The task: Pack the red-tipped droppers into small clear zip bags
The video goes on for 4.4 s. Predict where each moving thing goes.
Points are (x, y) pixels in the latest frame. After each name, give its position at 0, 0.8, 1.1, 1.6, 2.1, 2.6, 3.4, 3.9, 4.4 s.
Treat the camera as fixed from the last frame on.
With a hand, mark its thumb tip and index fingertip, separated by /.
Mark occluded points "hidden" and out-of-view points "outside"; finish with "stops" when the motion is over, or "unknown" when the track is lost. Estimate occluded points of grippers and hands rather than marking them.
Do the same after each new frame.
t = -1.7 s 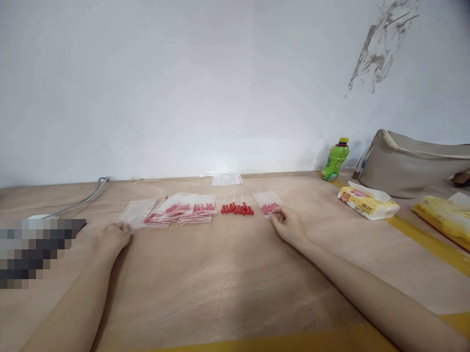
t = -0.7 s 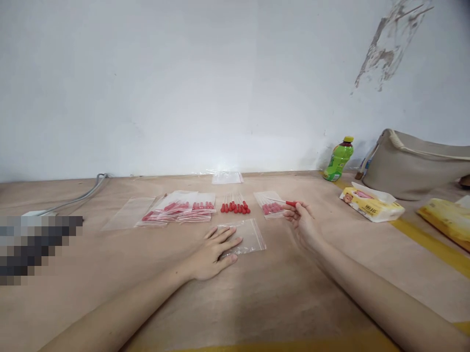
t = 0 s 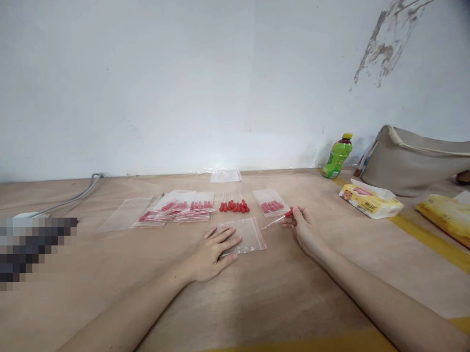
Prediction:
red-tipped dropper: (280, 219) (254, 233) (256, 228) (250, 237) (248, 241) (250, 246) stops
red-tipped dropper: hidden hidden hidden hidden hidden (245, 203) (247, 195) (287, 216) (275, 222)
right hand: (293, 207)/(293, 211) (268, 233)/(268, 229) (267, 227)/(266, 227) (263, 237)/(263, 235) (264, 228)/(268, 242) (263, 232)/(269, 226) (252, 195)/(252, 198) (301, 199)/(297, 205) (287, 211)/(285, 216)

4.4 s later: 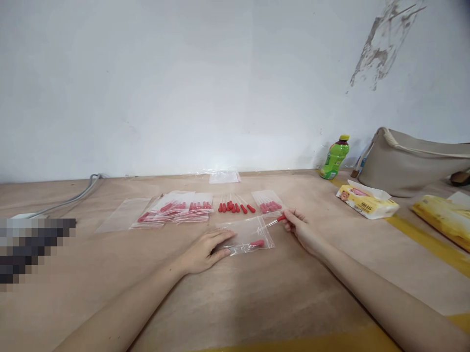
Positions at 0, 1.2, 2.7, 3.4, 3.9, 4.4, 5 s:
red-tipped dropper: (273, 222) (246, 241) stops
red-tipped dropper: (248, 204) (248, 204) (260, 227) (249, 236) (244, 236) stops
right hand: (284, 212)/(283, 217) (262, 211)/(260, 213) (269, 232)/(266, 226) (258, 225)/(266, 235) (260, 231)/(260, 236) (255, 236)/(255, 238) (263, 226)/(266, 229)

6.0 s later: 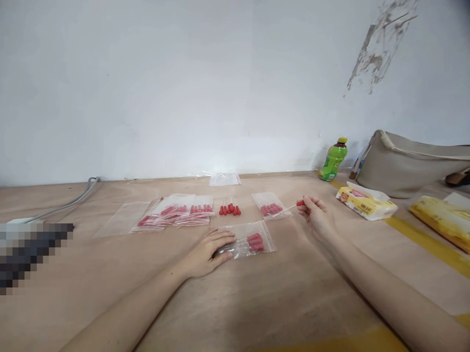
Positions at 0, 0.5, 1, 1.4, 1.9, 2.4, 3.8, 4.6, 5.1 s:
red-tipped dropper: (291, 207) (274, 223) (262, 231) (252, 235) (244, 236) (244, 236) (244, 236) hidden hidden
red-tipped dropper: hidden hidden hidden hidden (237, 206) (240, 207) (275, 221) (256, 230) (249, 231)
right hand: (302, 197)/(304, 199) (285, 212)/(287, 214) (273, 228)/(274, 226) (264, 231)/(262, 230) (266, 217)/(264, 217) (239, 214)/(238, 213) (286, 210)/(286, 215) (265, 230)/(259, 226) (262, 226)/(264, 226)

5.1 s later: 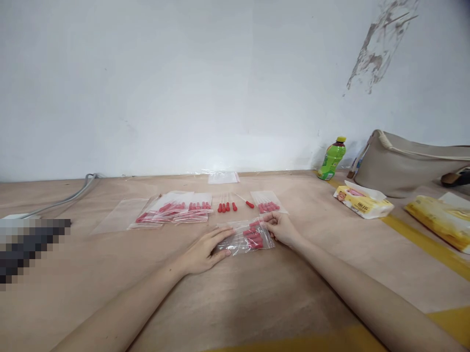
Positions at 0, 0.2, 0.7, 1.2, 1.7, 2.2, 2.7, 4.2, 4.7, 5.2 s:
clear zip bag: (245, 237) (246, 236) (247, 238) (275, 196) (266, 201) (270, 200) stops
clear zip bag: (121, 215) (121, 215) (121, 215) (121, 215) (121, 215) (126, 209) (126, 213) (250, 244) stops
red-tipped dropper: (245, 200) (245, 200) (245, 200) (245, 200) (245, 200) (244, 200) (241, 191) (285, 224) (281, 224) (266, 238)
left hand: (229, 251)/(237, 231) (229, 251)/(237, 231) (230, 252)/(237, 231) (229, 250)/(235, 231) (225, 245)/(231, 231) (131, 213)/(124, 208) (128, 222)/(123, 228) (229, 258)/(238, 240) (229, 257)/(239, 237) (230, 258)/(239, 236)
right hand: (260, 223)/(262, 224) (258, 227)/(256, 228) (255, 230)/(257, 234) (284, 195)/(281, 194) (278, 209)/(281, 211) (251, 204)/(251, 206) (248, 199)/(249, 199) (295, 209)/(297, 212) (290, 213)/(291, 214) (276, 241)/(273, 236)

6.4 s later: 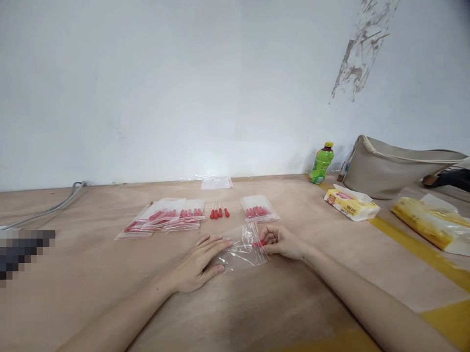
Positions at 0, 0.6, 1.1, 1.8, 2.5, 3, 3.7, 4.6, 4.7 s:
red-tipped dropper: (250, 246) (243, 251) (235, 251) stops
red-tipped dropper: (225, 207) (225, 207) (225, 207) (225, 207) (225, 207) (273, 222) (254, 236) (237, 246) (237, 246)
left hand: (223, 268)/(233, 244) (222, 267)/(231, 243) (221, 265)/(230, 248) (217, 259)/(223, 253) (215, 258)/(224, 249) (215, 258)/(224, 246) (220, 257)/(228, 239) (221, 258)/(228, 241) (221, 258)/(228, 244)
right hand: (260, 251)/(262, 242) (254, 257)/(255, 247) (256, 243)/(249, 245) (251, 218)/(248, 213) (232, 209)/(232, 212) (288, 210)/(289, 213) (269, 229)/(268, 227) (255, 236)/(256, 243) (257, 227)/(258, 233)

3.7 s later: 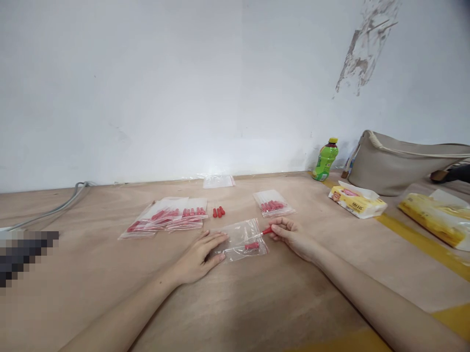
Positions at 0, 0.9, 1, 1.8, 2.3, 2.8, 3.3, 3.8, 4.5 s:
red-tipped dropper: (258, 235) (241, 245) stops
red-tipped dropper: (218, 207) (218, 207) (218, 207) (229, 205) (236, 204) (248, 203) (282, 226) (269, 234) (241, 238)
red-tipped dropper: (221, 206) (221, 206) (221, 206) (226, 207) (229, 207) stops
right hand: (273, 227)/(272, 225) (259, 235)/(260, 242) (261, 226)/(261, 231) (215, 210)/(217, 205) (232, 210)/(235, 204) (253, 211)/(251, 211) (292, 227)/(286, 228) (279, 234)/(274, 235) (252, 234)/(256, 230)

